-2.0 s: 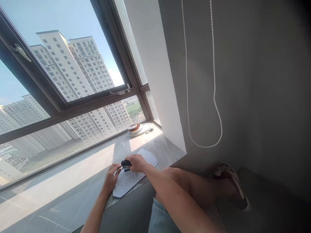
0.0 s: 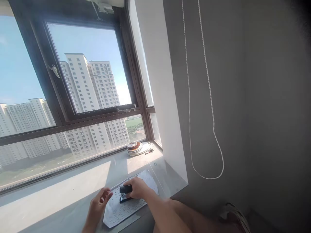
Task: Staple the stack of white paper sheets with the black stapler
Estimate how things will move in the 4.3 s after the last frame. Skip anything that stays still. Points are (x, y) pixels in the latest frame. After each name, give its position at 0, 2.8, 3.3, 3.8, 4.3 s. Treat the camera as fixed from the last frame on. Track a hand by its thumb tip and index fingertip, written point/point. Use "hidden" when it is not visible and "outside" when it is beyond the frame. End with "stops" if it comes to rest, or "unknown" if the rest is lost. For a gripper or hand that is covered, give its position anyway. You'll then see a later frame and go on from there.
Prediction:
black stapler: (126, 193) (120, 195) (154, 173) (154, 179) (145, 179)
left hand: (113, 194)/(111, 193) (74, 220)/(82, 212) (122, 205)/(125, 194) stops
right hand: (127, 199)/(124, 187) (121, 200)/(121, 191) (156, 175)/(154, 171) (156, 183)/(152, 179) (143, 181)/(144, 183)

